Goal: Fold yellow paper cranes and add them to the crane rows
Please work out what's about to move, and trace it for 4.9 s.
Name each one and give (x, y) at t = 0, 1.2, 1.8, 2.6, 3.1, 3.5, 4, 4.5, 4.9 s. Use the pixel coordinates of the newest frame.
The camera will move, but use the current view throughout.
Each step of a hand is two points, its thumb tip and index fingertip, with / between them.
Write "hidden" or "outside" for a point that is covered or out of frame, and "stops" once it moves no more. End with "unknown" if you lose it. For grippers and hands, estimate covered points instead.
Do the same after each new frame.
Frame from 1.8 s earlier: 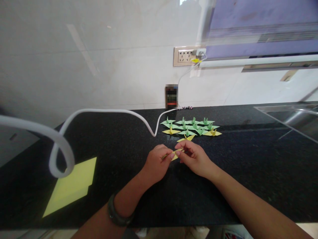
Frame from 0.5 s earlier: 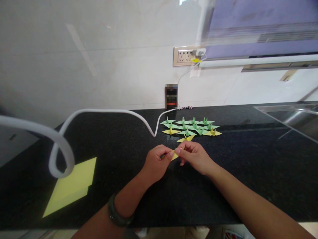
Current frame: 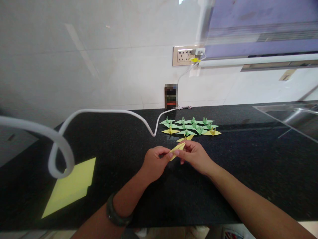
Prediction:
partly folded yellow paper crane: (176, 151) (173, 157) (171, 155) (171, 154) (171, 154) (173, 156) (176, 160) (176, 161) (177, 162)
left hand: (173, 153)/(174, 156) (174, 152)/(176, 159) (172, 151)/(172, 157) (173, 150)/(173, 158) (172, 150)/(173, 156) (175, 154)/(175, 158) (177, 160)/(177, 166) (178, 161)/(179, 165) (178, 159)/(182, 166)
right hand: (177, 151)/(177, 151) (175, 150)/(180, 158) (173, 155)/(175, 158) (172, 156)/(174, 158) (174, 153)/(177, 158) (176, 151)/(180, 156) (176, 158)/(176, 158) (175, 157)/(179, 158) (176, 154)/(172, 155)

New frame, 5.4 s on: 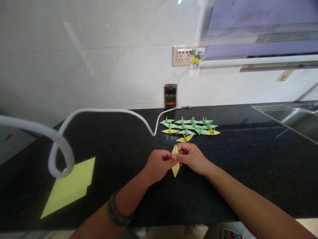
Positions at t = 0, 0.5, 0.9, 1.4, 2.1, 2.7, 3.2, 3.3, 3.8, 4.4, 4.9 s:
partly folded yellow paper crane: (175, 161) (169, 153) (167, 149) (166, 150) (169, 154) (174, 155) (172, 156) (172, 156) (171, 154) (171, 156) (174, 152)
left hand: (178, 160)/(179, 164) (171, 149)/(168, 158) (169, 148)/(165, 156) (165, 143)/(167, 150) (171, 149)/(171, 152) (167, 151)/(172, 150) (173, 153)/(173, 155) (172, 152)/(173, 153) (173, 152)/(169, 145) (172, 149)/(176, 156) (171, 148)/(175, 152)
right hand: (174, 157)/(177, 157) (171, 155)/(173, 164) (168, 159)/(168, 165) (176, 147)/(176, 154) (176, 157)/(170, 156) (177, 153)/(174, 154) (175, 151)/(176, 156) (175, 150)/(175, 155) (174, 151)/(174, 153) (175, 151)/(170, 147) (177, 149)/(174, 152)

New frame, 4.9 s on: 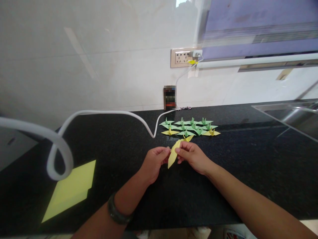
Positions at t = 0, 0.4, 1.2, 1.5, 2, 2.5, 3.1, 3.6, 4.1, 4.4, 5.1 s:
partly folded yellow paper crane: (174, 153) (172, 158) (171, 147) (170, 147) (172, 151) (170, 158) (170, 157) (172, 151) (172, 150) (174, 149) (174, 149)
left hand: (170, 149)/(175, 153) (171, 153)/(170, 147) (174, 155)/(173, 154) (171, 151)/(169, 150) (173, 153)/(169, 146) (173, 153)/(172, 158) (170, 149)/(171, 156) (170, 150)/(173, 157) (169, 149)/(173, 156) (172, 152)/(171, 154) (170, 155)/(175, 153)
right hand: (176, 150)/(174, 154) (177, 152)/(175, 145) (176, 153)/(174, 153) (174, 152)/(174, 153) (174, 151)/(174, 153) (171, 157)/(173, 162) (170, 159)/(172, 164) (176, 150)/(173, 159) (174, 153)/(174, 157) (175, 153)/(178, 156) (177, 153)/(174, 147)

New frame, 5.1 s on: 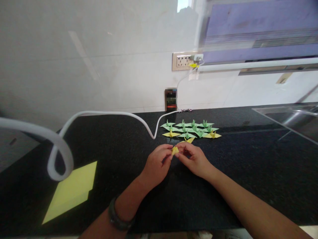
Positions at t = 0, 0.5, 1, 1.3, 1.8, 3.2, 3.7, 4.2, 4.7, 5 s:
partly folded yellow paper crane: (175, 151) (174, 152) (175, 151) (175, 150) (173, 151) (177, 156) (178, 158) (176, 156) (171, 150) (174, 154)
left hand: (171, 156)/(176, 155) (170, 157)/(176, 156) (169, 156)/(175, 155) (171, 156)/(173, 155) (176, 155)/(176, 154) (178, 162)/(176, 169) (180, 164)/(176, 173) (178, 161)/(174, 170) (170, 150)/(172, 155) (172, 153)/(175, 162)
right hand: (178, 155)/(175, 149) (177, 156)/(174, 155) (176, 157)/(173, 150) (177, 154)/(177, 154) (175, 155)/(174, 156) (175, 161)/(177, 161) (176, 157)/(181, 162) (189, 139)/(181, 138) (178, 155)/(176, 155) (180, 153)/(175, 148)

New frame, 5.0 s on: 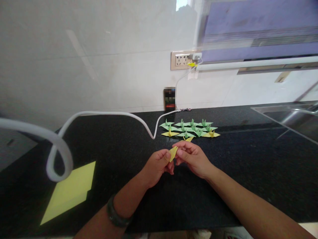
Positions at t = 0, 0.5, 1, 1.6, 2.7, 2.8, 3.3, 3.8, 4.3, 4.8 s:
partly folded yellow paper crane: (173, 153) (175, 155) (176, 157) (175, 155) (174, 158) (175, 158) (172, 157) (174, 147) (170, 151) (171, 151)
left hand: (171, 153)/(174, 161) (173, 154)/(171, 159) (173, 157)/(173, 159) (173, 155)/(171, 155) (175, 158)/(177, 158) (174, 156)/(176, 159) (173, 154)/(173, 158) (166, 147)/(168, 152) (170, 151)/(171, 150) (174, 157)/(174, 151)
right hand: (178, 152)/(174, 147) (177, 153)/(175, 150) (176, 153)/(175, 157) (175, 153)/(176, 155) (176, 152)/(176, 153) (175, 153)/(175, 153) (174, 153)/(175, 158) (178, 149)/(176, 150) (175, 152)/(175, 147) (175, 154)/(176, 150)

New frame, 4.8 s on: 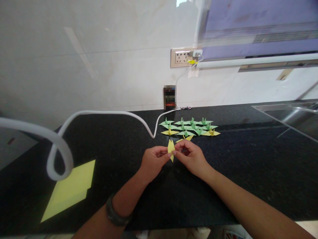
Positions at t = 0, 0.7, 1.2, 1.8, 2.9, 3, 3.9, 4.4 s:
partly folded yellow paper crane: (171, 150) (173, 152) (172, 153) (172, 153) (171, 160) (171, 160) (169, 167) (170, 164)
left hand: (174, 156)/(174, 150) (172, 155)/(174, 151) (172, 153)/(174, 151) (171, 153)/(172, 154) (172, 153)/(174, 159) stops
right hand: (175, 152)/(176, 149) (178, 156)/(175, 155) (178, 156)/(174, 154) (174, 154)/(175, 157) (177, 152)/(175, 152) (177, 152)/(175, 152) (179, 161)/(177, 161) (179, 160)/(175, 160)

